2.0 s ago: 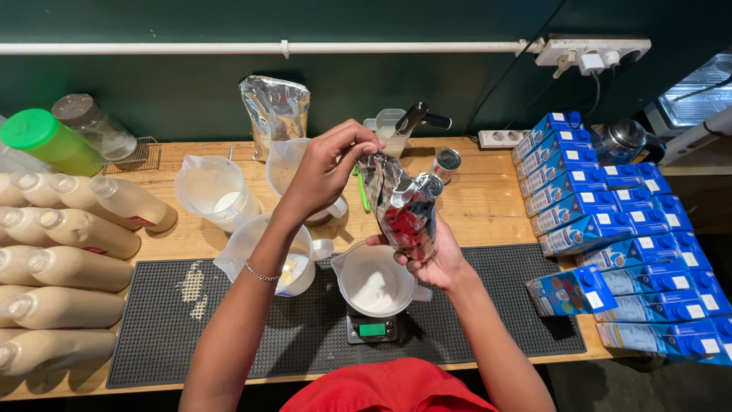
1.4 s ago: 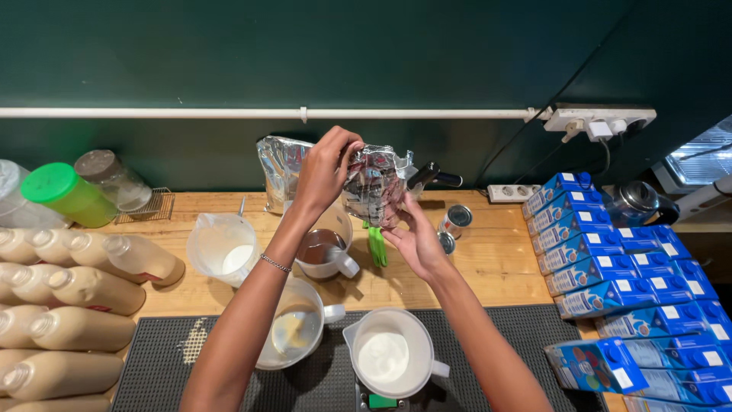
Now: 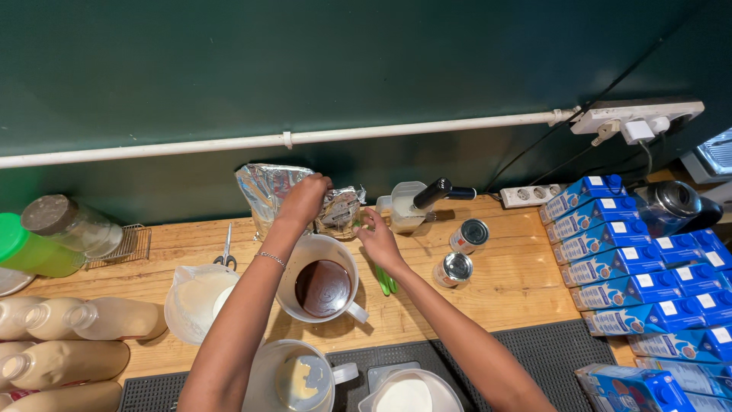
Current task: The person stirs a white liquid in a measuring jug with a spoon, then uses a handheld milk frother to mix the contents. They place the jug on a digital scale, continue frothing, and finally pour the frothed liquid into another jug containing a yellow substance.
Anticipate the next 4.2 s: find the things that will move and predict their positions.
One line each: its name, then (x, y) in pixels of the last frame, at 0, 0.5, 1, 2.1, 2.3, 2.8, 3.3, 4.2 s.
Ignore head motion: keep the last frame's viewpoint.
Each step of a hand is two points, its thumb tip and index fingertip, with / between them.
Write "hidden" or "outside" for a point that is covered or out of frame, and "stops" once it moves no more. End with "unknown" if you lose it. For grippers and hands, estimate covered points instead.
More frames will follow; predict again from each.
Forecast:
long twisted metal bar spoon: hidden (419, 217) (426, 213) (480, 276) (526, 344) outside outside outside
left hand: (326, 193)/(328, 194) (326, 185)/(330, 179) (359, 250)/(365, 234) outside outside outside outside outside
right hand: (354, 230)/(366, 210) (416, 230)/(436, 221) (438, 208)/(431, 212) (526, 298)/(507, 293) outside/(607, 394) outside outside outside

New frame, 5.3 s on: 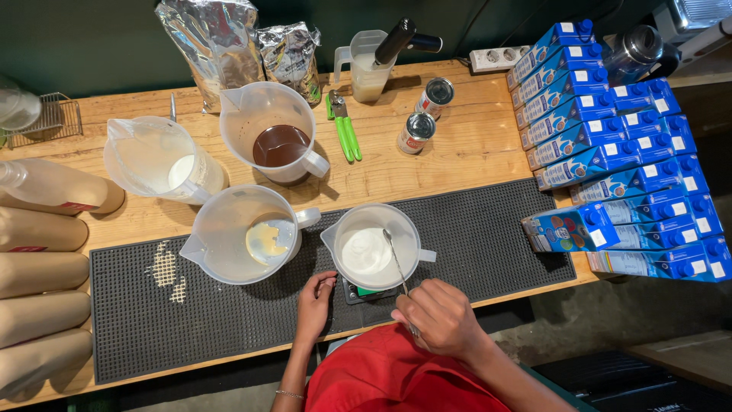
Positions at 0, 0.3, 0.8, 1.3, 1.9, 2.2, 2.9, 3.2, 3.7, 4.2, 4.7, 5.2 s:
long twisted metal bar spoon: (400, 272) (400, 271) (400, 276) (392, 288) (404, 300) (458, 265) (423, 101) (406, 74) (382, 61) (362, 47) (342, 34) (342, 34)
black handheld milk frother: (395, 42) (395, 42) (395, 42) (395, 42) (395, 42) (395, 42) (395, 42) (395, 42) (395, 42) (395, 42) (414, 9) outside
left hand: (329, 281)/(336, 274) (330, 280)/(336, 274) (329, 280)/(335, 274) (330, 281)/(336, 274) (329, 280)/(335, 274) (328, 280)/(334, 274) (322, 263)/(327, 254) (321, 258)/(328, 250) (323, 256)/(327, 248) (324, 256)/(328, 248) (325, 257)/(328, 248) (323, 264)/(325, 252)
right hand: (394, 308)/(404, 307) (392, 315)/(403, 312) (392, 331)/(406, 323) (384, 350)/(399, 340) (420, 410)/(433, 392) (505, 399)/(508, 373) (435, 160)/(442, 152) (413, 108)/(417, 111) (392, 56)/(389, 49) (409, 60)/(417, 26) (410, 23)/(434, 32) (424, 12)/(440, 24)

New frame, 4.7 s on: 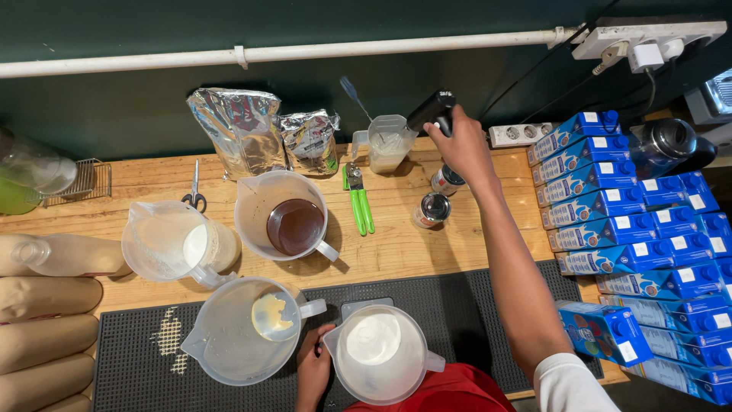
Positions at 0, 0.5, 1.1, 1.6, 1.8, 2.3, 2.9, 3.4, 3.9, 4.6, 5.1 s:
black handheld milk frother: (431, 111) (448, 112) (510, 105) (557, 286) (535, 344) (432, 363) (402, 356) (421, 364) (495, 358) (502, 352) (498, 349)
medium clear measuring jug of white mixture: (380, 351) (380, 351) (380, 351) (380, 351) (380, 351) (380, 351) (375, 358) (393, 362) (466, 355) (477, 352) (477, 355)
left hand: (329, 338)/(333, 326) (326, 344)/(330, 331) (329, 347)/(330, 330) (339, 360)/(327, 328) (341, 365)/(329, 333) (344, 394)/(330, 348) (338, 399)/(327, 346) (369, 398)/(350, 340) (448, 390)/(417, 329) (452, 380)/(427, 328) (412, 399)/(415, 373)
right hand: (427, 124)/(450, 132) (439, 125)/(456, 135) (499, 122)/(507, 119) (554, 311)/(552, 294) (534, 371)/(524, 356) (433, 395)/(446, 378) (397, 383)/(408, 363) (414, 387)/(420, 375) (486, 383)/(492, 372) (494, 376)/(504, 371) (491, 373)/(502, 362)

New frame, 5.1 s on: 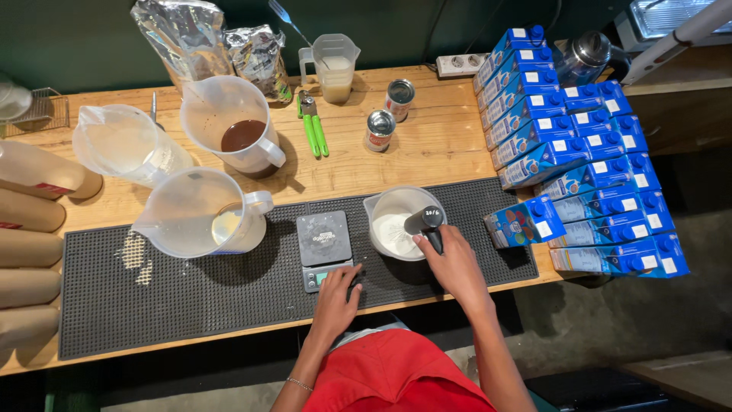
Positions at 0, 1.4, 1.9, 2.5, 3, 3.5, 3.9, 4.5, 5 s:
black handheld milk frother: (424, 220) (425, 225) (415, 214) (411, 211) stops
left hand: (357, 284)/(361, 264) (356, 293)/(355, 276) (403, 264)/(366, 224) (408, 256)/(368, 222) (405, 257)/(367, 224) (406, 257)/(368, 223) (406, 258)/(368, 222) (397, 253)/(369, 219) (389, 244)/(371, 212)
right hand: (416, 237)/(432, 236) (414, 240)/(431, 234) (416, 234)/(430, 217) (412, 228)/(421, 209) (409, 230)/(421, 208) (408, 228)/(424, 220) stops

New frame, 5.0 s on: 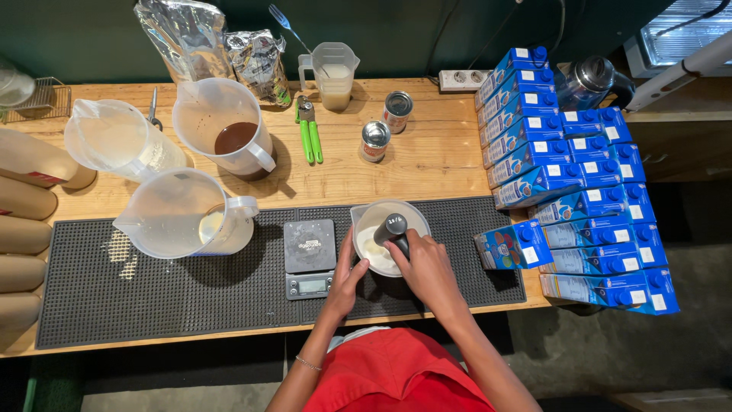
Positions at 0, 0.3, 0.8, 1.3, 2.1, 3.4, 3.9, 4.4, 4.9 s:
black handheld milk frother: (391, 228) (398, 221) (397, 222) (411, 222) (406, 233) (399, 230) (397, 230) (397, 229) (390, 226)
medium clear measuring jug of white mixture: (390, 238) (390, 237) (390, 236) (391, 237) (382, 251) (370, 233) (371, 232) stops
left hand: (366, 260)/(353, 226) (367, 252)/(355, 219) (400, 294)/(406, 280) (440, 287)/(439, 266) (400, 303)/(406, 309) (337, 251)/(337, 283) (347, 248)/(344, 269) stops
right hand: (389, 245)/(404, 242) (396, 236)/(411, 230) (394, 242)/(413, 244) (411, 240)/(421, 231) (404, 251)/(422, 243) (396, 247)/(412, 244) (391, 244)/(410, 239) (389, 239)/(408, 234) (381, 237)/(400, 234)

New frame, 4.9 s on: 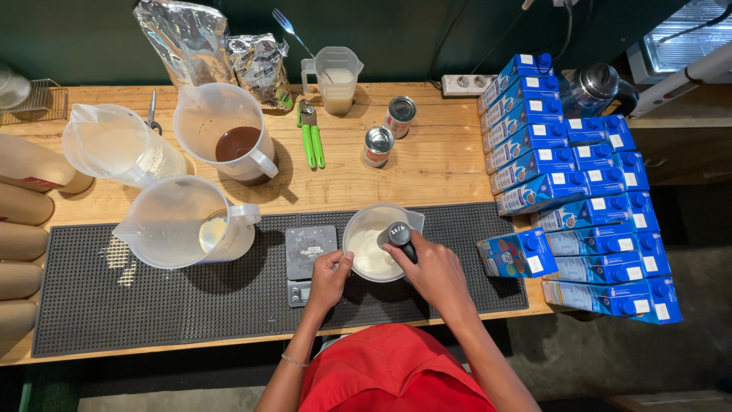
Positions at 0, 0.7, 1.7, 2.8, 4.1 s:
black handheld milk frother: (396, 236) (392, 239) (412, 241) (396, 215) (377, 223)
right hand: (387, 248)/(405, 244) (388, 255)/(406, 245) (407, 257)/(421, 249) (390, 232)/(406, 222) (371, 238)/(383, 222)

